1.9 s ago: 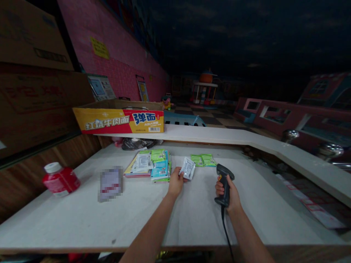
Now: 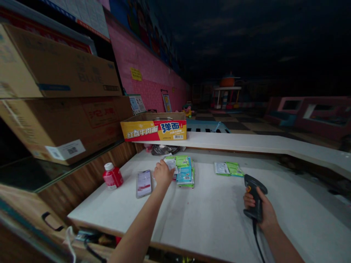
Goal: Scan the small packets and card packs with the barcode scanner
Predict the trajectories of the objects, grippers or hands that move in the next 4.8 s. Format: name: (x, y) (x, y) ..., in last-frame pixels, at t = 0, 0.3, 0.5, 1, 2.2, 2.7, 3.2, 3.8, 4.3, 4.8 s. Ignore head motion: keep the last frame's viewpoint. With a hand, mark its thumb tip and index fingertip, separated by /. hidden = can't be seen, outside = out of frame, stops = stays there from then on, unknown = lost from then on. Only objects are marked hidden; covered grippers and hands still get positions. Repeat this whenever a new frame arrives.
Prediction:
black barcode scanner: (255, 196) (255, 196) (255, 196) (254, 195) (238, 206) (245, 190) (255, 188) (254, 187) (255, 189) (254, 190)
small white packet: (170, 164) (167, 166) (178, 168) (209, 176) (208, 178) (208, 178) (221, 166) (233, 163) stops
right hand: (254, 189)/(250, 190) (253, 188)/(251, 190) (254, 187)/(251, 189) (254, 187)/(250, 190) (228, 207)/(235, 210) (243, 182)/(237, 186) (257, 181)/(251, 183) (257, 179)/(251, 182) (256, 181)/(250, 183) (254, 183)/(251, 185)

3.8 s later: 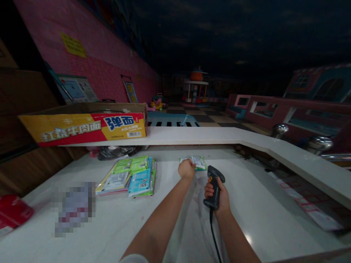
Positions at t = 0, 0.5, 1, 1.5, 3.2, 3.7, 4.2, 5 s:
black barcode scanner: (214, 186) (215, 188) (214, 189) (214, 188) (209, 197) (212, 190) stops
small green packet: (139, 164) (139, 164) (140, 163) (150, 158) hidden (181, 164) (184, 164) (184, 165)
left hand: (194, 165)/(192, 166) (174, 164)/(176, 165) (143, 165)/(133, 163) (149, 164)/(148, 164) unknown
right hand: (216, 177)/(211, 181) (215, 180)/(211, 182) (214, 182)/(211, 183) (214, 180)/(210, 181) (207, 185)/(203, 192) (214, 181)/(208, 185) stops

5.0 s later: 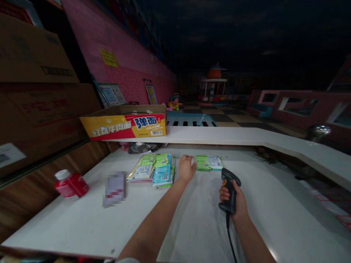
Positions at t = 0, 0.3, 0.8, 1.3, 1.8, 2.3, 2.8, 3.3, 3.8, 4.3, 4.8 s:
black barcode scanner: (230, 189) (230, 191) (230, 191) (228, 190) (221, 197) (226, 203) (233, 190) stops
small green packet: (147, 159) (147, 157) (147, 154) (188, 169) (186, 171) (187, 171) (191, 174) (207, 159) (215, 159) (216, 160) (216, 162)
left hand: (194, 163)/(193, 158) (159, 156)/(156, 154) (151, 158)/(145, 158) (186, 171)/(185, 171) (186, 174)/(184, 173) (185, 174)/(184, 173) (189, 175)/(186, 177) (208, 162)/(204, 160) (213, 161)/(211, 160) (215, 167)/(214, 162) (204, 168)/(205, 162)
right hand: (231, 180)/(226, 184) (231, 182)/(226, 184) (231, 182)/(226, 184) (230, 182)/(225, 184) (216, 187)/(214, 194) (219, 192)/(218, 201) (236, 180)/(229, 185) (238, 180)/(231, 183) stops

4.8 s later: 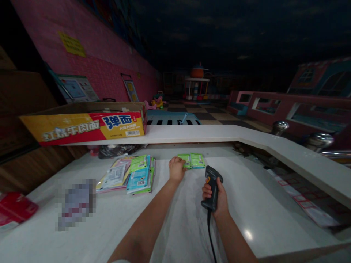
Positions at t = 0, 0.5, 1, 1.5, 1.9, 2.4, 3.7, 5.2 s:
small green packet: (139, 162) (139, 162) (139, 162) (141, 162) (150, 154) (165, 180) (166, 181) (183, 161)
left hand: (185, 169)/(186, 162) (172, 164)/(172, 159) (142, 164)/(132, 162) (144, 165)/(130, 159) (148, 157)/(147, 157) (162, 183)/(163, 181) (163, 183)/(163, 183) (177, 163)/(176, 160)
right hand: (216, 177)/(209, 181) (215, 180)/(209, 183) (214, 181)/(209, 183) (214, 180)/(209, 183) (214, 181)/(208, 184) (205, 186)/(204, 188) (202, 180)/(199, 183) (211, 175)/(206, 177)

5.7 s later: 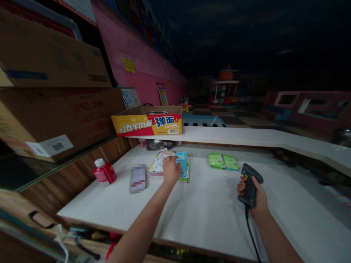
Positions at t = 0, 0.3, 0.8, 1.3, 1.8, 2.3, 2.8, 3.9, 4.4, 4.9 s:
black barcode scanner: (250, 183) (251, 185) (250, 184) (249, 182) (245, 189) (246, 202) (247, 183) stops
small white packet: (161, 161) (163, 160) (166, 154) (208, 177) (207, 181) (208, 181) (209, 181) (228, 154) (229, 157) (229, 159)
left hand: (178, 162)/(178, 158) (165, 164)/(157, 164) (166, 157)/(165, 156) (206, 178)/(203, 179) (205, 178)/(203, 178) (205, 178)/(204, 178) (203, 175)/(202, 177) (229, 155)/(226, 154) (225, 158)/(224, 161) (202, 158)/(201, 160)
right hand: (250, 177)/(243, 177) (250, 177)/(244, 178) (250, 177)/(244, 177) (249, 176)/(243, 176) (239, 182)/(235, 184) (235, 195)/(238, 201) (248, 175)/(243, 177) (250, 173)/(244, 175) (251, 173)/(245, 175) (250, 176)/(245, 177)

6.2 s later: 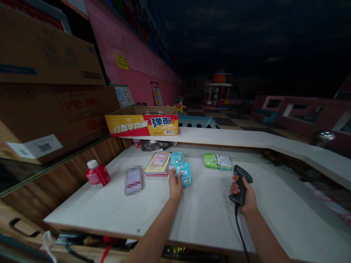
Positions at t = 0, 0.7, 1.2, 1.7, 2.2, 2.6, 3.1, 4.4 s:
black barcode scanner: (240, 183) (215, 201) (216, 202) (220, 181) (227, 180) stops
small blue packet: (184, 174) (181, 173) (182, 172) (191, 169) (207, 155) (210, 156) stops
small blue packet: (176, 159) (176, 159) (176, 159) (176, 159) (176, 159) (176, 159) (176, 159) (189, 166)
left hand: (181, 171)/(177, 172) (178, 171)/(176, 172) (179, 171)/(176, 171) (188, 168)/(184, 167) (204, 155)/(201, 156) (206, 156)/(204, 157) (196, 155)/(196, 154) (187, 167)/(186, 170)
right hand: (240, 177)/(235, 177) (206, 197)/(211, 202) (207, 198)/(211, 203) (215, 178)/(214, 180) (226, 173)/(220, 175) stops

